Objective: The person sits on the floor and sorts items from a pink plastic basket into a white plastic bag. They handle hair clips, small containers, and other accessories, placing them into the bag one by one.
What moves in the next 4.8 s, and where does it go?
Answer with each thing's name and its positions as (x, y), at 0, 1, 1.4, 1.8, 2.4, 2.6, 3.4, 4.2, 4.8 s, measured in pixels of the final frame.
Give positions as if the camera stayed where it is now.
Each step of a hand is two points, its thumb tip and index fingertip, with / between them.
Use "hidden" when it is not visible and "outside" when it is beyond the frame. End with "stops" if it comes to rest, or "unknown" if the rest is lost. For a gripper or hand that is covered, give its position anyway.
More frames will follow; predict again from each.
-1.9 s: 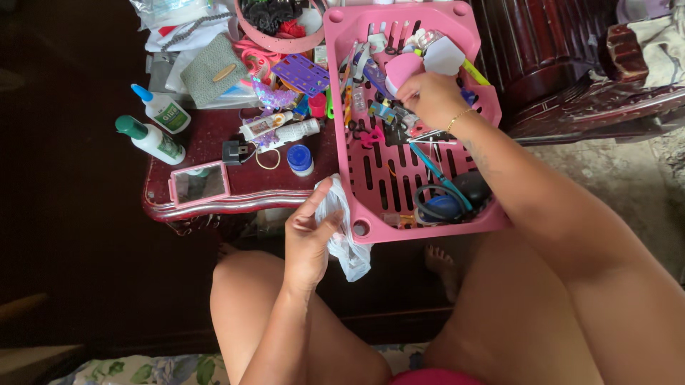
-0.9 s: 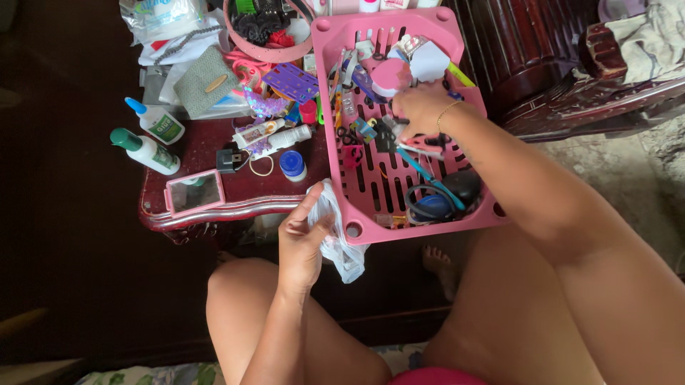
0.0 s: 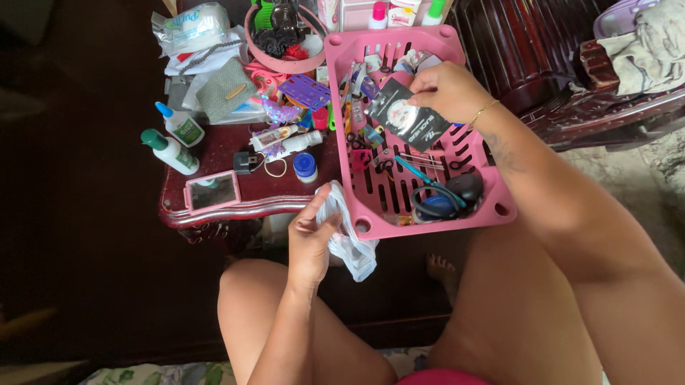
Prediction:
white plastic bag: (350, 235) (344, 234) (345, 239) (350, 257) (358, 277) (380, 277) (409, 284) (425, 305) (428, 308)
black face mask sachet: (407, 115) (310, 97) stops
bunch of white cotton swabs: (423, 161) (423, 161) (423, 161) (423, 161) (423, 161) (423, 161) (423, 161) (425, 170) (425, 176)
left hand: (339, 219)/(329, 187) (331, 217)/(318, 184) (331, 223)/(318, 189) (331, 245)/(318, 215) (338, 270)/(329, 234) (364, 268)/(351, 229) (413, 153)/(413, 155) (422, 175)/(425, 165) (422, 172)/(423, 167)
right hand: (413, 105)/(413, 100) (328, 81)/(329, 75) (437, 88)/(431, 88) (461, 243)/(450, 245) (433, 271)/(428, 267) (427, 272)/(411, 244) (441, 254)/(430, 247) (459, 258)/(447, 260) (451, 263)/(440, 264)

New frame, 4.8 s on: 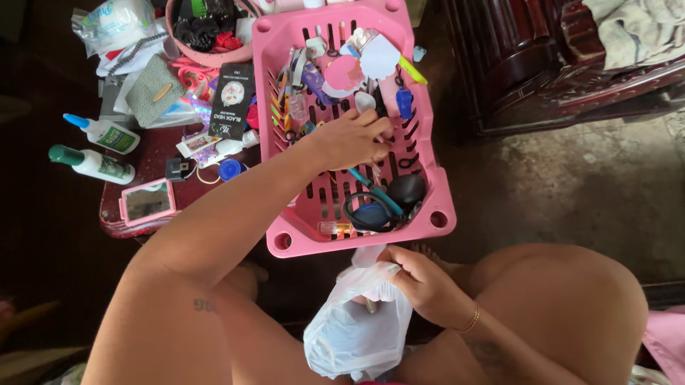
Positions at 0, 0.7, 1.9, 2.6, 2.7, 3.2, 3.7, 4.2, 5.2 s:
white plastic bag: (359, 321) (335, 320) (307, 317) (344, 297) (343, 296) (321, 287) (284, 257) (287, 262) (292, 260)
bunch of white cotton swabs: (376, 169) (285, 115) (146, 148) stops
turquoise pen: (376, 190) (376, 190) (376, 190) (370, 163) (370, 162) (276, 111) (194, 169) (224, 197) (222, 199)
left hand: (373, 163)/(376, 158) (285, 135)/(293, 109) (267, 340)/(266, 310) (311, 285)/(322, 263) (311, 285)/(321, 265) (289, 274)/(296, 250) (255, 245)/(255, 221) (256, 240)/(258, 224) (258, 241)/(262, 225)
right hand: (389, 271)/(378, 271) (357, 269)/(349, 269) (327, 270)/(319, 267) (383, 167)/(380, 153) (384, 166)/(378, 146) (291, 115)/(283, 106) (223, 175)/(209, 154) (240, 197)/(235, 189) (246, 188)/(239, 176)

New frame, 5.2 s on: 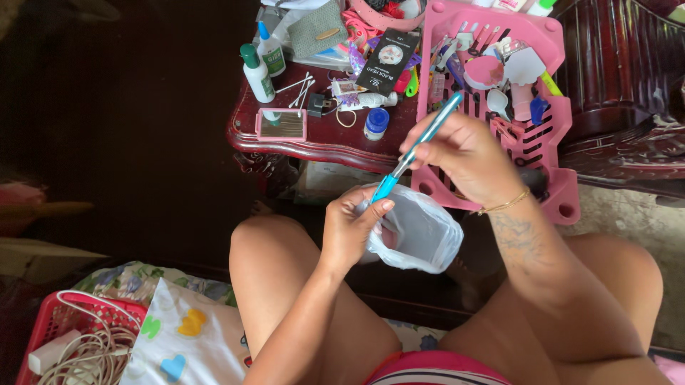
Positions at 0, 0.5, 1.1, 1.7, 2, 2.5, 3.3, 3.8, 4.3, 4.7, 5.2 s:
white plastic bag: (415, 229) (408, 225) (390, 208) (408, 232) (428, 241) stops
turquoise pen: (415, 150) (400, 157) (364, 60) (333, 73) stops
petroleum jelly jar with blue lid: (504, 199) (504, 199) (504, 199) (504, 199) (504, 199) (481, 183) (462, 150) stops
black oval device with coiled cord: (532, 182) (532, 182) (532, 182) (532, 182) (532, 182) (532, 182) (532, 182) (532, 182) (532, 182) (518, 184) (518, 174)
left hand: (391, 203)/(390, 191) (386, 194)/(387, 184) (367, 187)/(366, 168) (389, 216)/(391, 195) (414, 226)/(415, 205) (419, 227)/(420, 207) (416, 227)/(417, 209) stops
right hand: (418, 150)/(413, 137) (395, 162)/(393, 153) (373, 47)/(371, 49) (493, 124)/(486, 123) (493, 204)/(476, 179) (489, 164)/(478, 149) (463, 174)/(468, 157) (493, 155)/(481, 136) (498, 143)/(488, 126) (495, 182)/(487, 155) (490, 182)/(484, 164)

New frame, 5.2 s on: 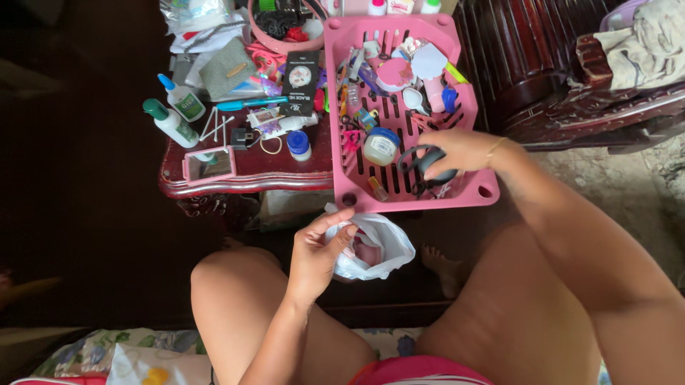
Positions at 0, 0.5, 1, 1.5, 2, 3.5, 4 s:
white plastic bag: (374, 246) (350, 250) (339, 243) (342, 248) (361, 256) (352, 252) (361, 257)
black oval device with coiled cord: (435, 164) (324, 98) (280, 86) stops
left hand: (354, 232)/(353, 213) (327, 220)/(326, 199) (318, 215)/(319, 197) (320, 228)/(322, 209) (342, 232)/(345, 214) (332, 229)/(334, 212) (340, 233)/(342, 214)
right hand: (426, 174)/(418, 158) (330, 100)/(320, 77) (286, 91)/(286, 70) (368, 80)/(364, 75) (376, 198)/(372, 194) (361, 114)/(367, 106) (447, 191)/(445, 191)

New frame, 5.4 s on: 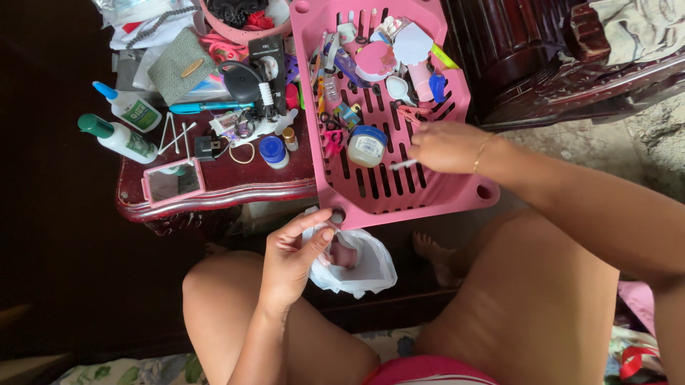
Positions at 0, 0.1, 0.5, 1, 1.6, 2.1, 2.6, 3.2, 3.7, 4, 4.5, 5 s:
white plastic bag: (354, 262) (353, 261) (352, 260) (387, 264) (425, 239) (408, 244) (353, 238) (333, 251) (388, 253) (401, 250) stops
small bunch of white sticks: (406, 164) (409, 150) (376, 245) (443, 294) hidden hidden hidden hidden hidden hidden hidden hidden
pink clothespin: (412, 114) (412, 114) (412, 114) (412, 114) (408, 114) (355, 116) (277, 120) (252, 145) (235, 163) stops
left hand: (329, 234)/(330, 212) (329, 234)/(329, 212) (336, 232)/(332, 204) (371, 264)/(365, 212) (385, 242)/(369, 191) (366, 247)/(355, 197) (316, 244)/(299, 197) (302, 262)/(288, 213) (348, 257)/(341, 204) (359, 254)/(353, 204) (371, 250)/(364, 201) (367, 248)/(360, 202)
right hand: (430, 157)/(423, 156) (432, 154)/(425, 150) (365, 238)/(355, 235) (402, 260)/(397, 254) (406, 112)/(410, 107) (408, 111)/(407, 116) (278, 98)/(286, 102) (239, 160)/(235, 147) (389, 74)/(378, 65) (392, 55)/(395, 52) (410, 63)/(416, 54) (406, 58)/(410, 46)

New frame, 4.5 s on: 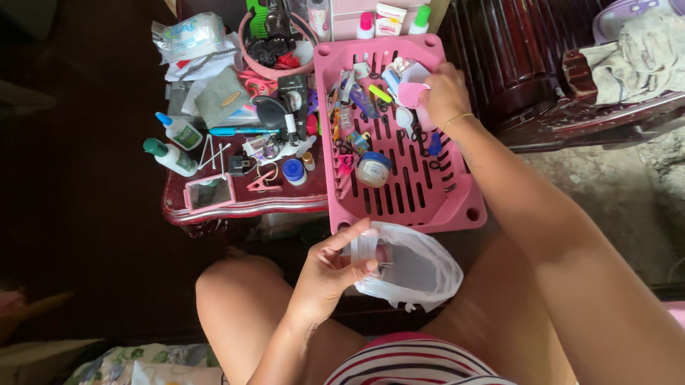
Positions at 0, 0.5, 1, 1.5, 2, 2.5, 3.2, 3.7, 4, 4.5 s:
white plastic bag: (408, 265) (405, 268) (402, 262) (378, 260) (388, 264) (380, 268) (395, 279) (387, 278) (386, 273) (426, 201)
pink and white paper cutouts: (414, 91) (410, 91) (406, 176) hidden hidden hidden hidden hidden hidden hidden
long white wrapper strip: hidden hidden hidden hidden hidden (365, 77) (373, 77) (426, 55) (416, 31) outside
left hand: (374, 266)/(370, 222) (371, 264)/(367, 223) (368, 262)/(359, 217) (369, 272)/(355, 218) (356, 279)/(343, 227) (347, 280)/(343, 229) (361, 286)/(354, 229) (364, 288)/(351, 230) (349, 279)/(341, 214) (395, 153)/(377, 16)
right hand: (420, 95)/(426, 87) (417, 90)/(420, 80) (419, 179)/(410, 163) (388, 272)/(381, 251) (376, 92)/(373, 90) (369, 85)/(370, 74) (392, 57)/(388, 54) outside outside outside

